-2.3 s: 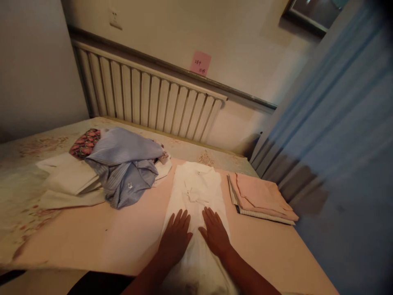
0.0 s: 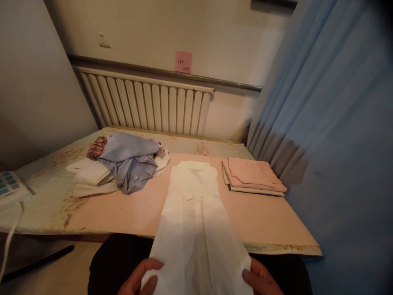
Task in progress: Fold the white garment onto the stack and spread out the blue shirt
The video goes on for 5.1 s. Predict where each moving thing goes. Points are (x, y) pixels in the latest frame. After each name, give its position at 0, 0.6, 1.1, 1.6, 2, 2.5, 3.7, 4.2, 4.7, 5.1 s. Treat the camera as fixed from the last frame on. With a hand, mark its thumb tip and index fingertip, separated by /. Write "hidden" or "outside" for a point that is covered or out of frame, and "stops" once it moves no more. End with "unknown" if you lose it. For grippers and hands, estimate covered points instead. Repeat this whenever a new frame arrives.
white garment: (197, 225) (195, 206) (194, 193) (193, 191) (194, 191) (195, 194) (194, 204) (196, 201) (195, 204) (195, 204)

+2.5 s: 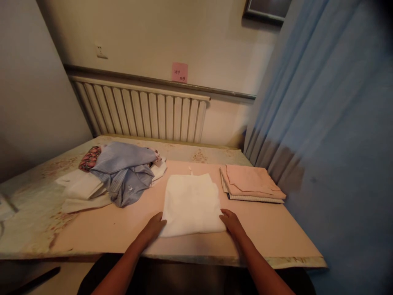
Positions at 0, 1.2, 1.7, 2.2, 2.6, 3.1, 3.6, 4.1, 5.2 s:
white garment: (193, 205) (193, 216) (195, 213) (194, 216) stops
left hand: (166, 221)/(167, 220) (174, 193)/(172, 191) (188, 212)/(189, 201) (179, 217)/(177, 206) (179, 216)/(178, 205) (187, 231)/(189, 217) (173, 231)/(172, 217) (171, 244)/(171, 229) (155, 255)/(172, 236)
right hand: (221, 216)/(219, 211) (214, 194)/(215, 191) (203, 211)/(202, 202) (208, 218)/(209, 208) (206, 216)/(206, 207) (196, 237)/(195, 224) (214, 248)/(213, 230) (222, 256)/(216, 237) (229, 255)/(218, 241)

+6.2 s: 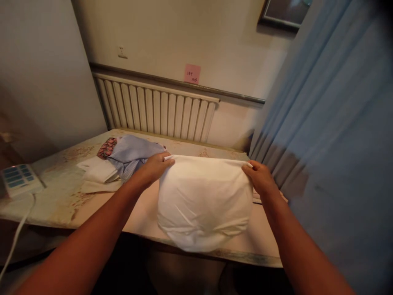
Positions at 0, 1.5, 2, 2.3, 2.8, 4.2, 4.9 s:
white garment: (204, 199) (201, 198) (197, 183) (195, 200) stops
left hand: (174, 161)/(174, 164) (179, 162)/(179, 165) (168, 194)/(171, 195) (166, 227)/(166, 229) (165, 228)/(174, 220) (177, 209)/(174, 199) (176, 209)/(173, 200)
right hand: (242, 167)/(242, 170) (229, 167)/(228, 171) (231, 196)/(225, 193) (225, 229)/(220, 226) (229, 231)/(221, 223) (210, 214)/(212, 207) (211, 214)/(213, 207)

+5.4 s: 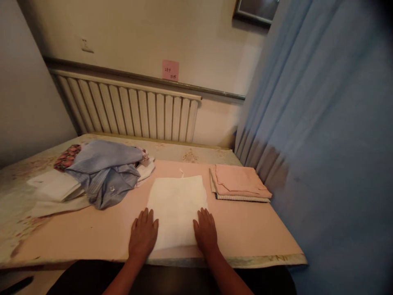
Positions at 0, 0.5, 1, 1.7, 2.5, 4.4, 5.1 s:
white garment: (177, 211) (177, 209) (176, 207) (230, 155) (237, 175) (238, 179) (238, 179)
left hand: (155, 221)/(152, 211) (152, 213)/(147, 207) unknown
right hand: (197, 220)/(198, 212) (206, 213)/(206, 209) (200, 209)/(199, 205) (251, 152)/(247, 147) (260, 176)/(260, 173) (222, 196)/(222, 191) (192, 218)/(190, 212)

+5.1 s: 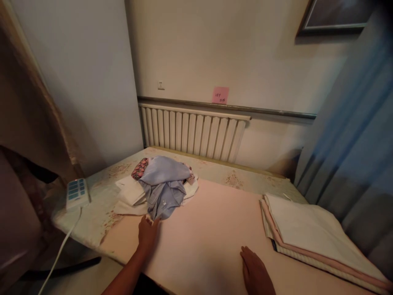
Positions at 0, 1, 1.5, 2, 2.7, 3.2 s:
blue striped shirt: (165, 184) (188, 202) (203, 214) (205, 216) (205, 218) hidden
right hand: (243, 264)/(240, 253) (245, 262)/(241, 251) (249, 262)/(241, 253) (249, 262)/(242, 253) (249, 254)/(248, 259) (249, 257)/(247, 250)

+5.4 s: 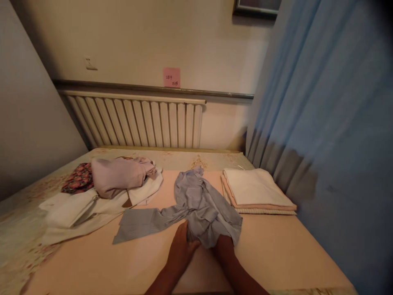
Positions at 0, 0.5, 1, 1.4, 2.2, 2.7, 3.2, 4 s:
blue striped shirt: (200, 209) (201, 215) (194, 227) (191, 233) stops
left hand: (192, 240)/(188, 222) (179, 252)/(183, 251) (156, 263)/(158, 264) (144, 265)/(145, 270) (151, 270)/(154, 259) (150, 282)/(159, 261) (176, 258)/(177, 242) (164, 294)/(169, 282)
right hand: (211, 235)/(209, 227) (217, 252)/(212, 250) (240, 232)/(242, 230) (244, 257)/(239, 252) (240, 261)/(238, 253) (241, 267)/(238, 255) (240, 265)/(237, 254) (238, 272)/(236, 255)

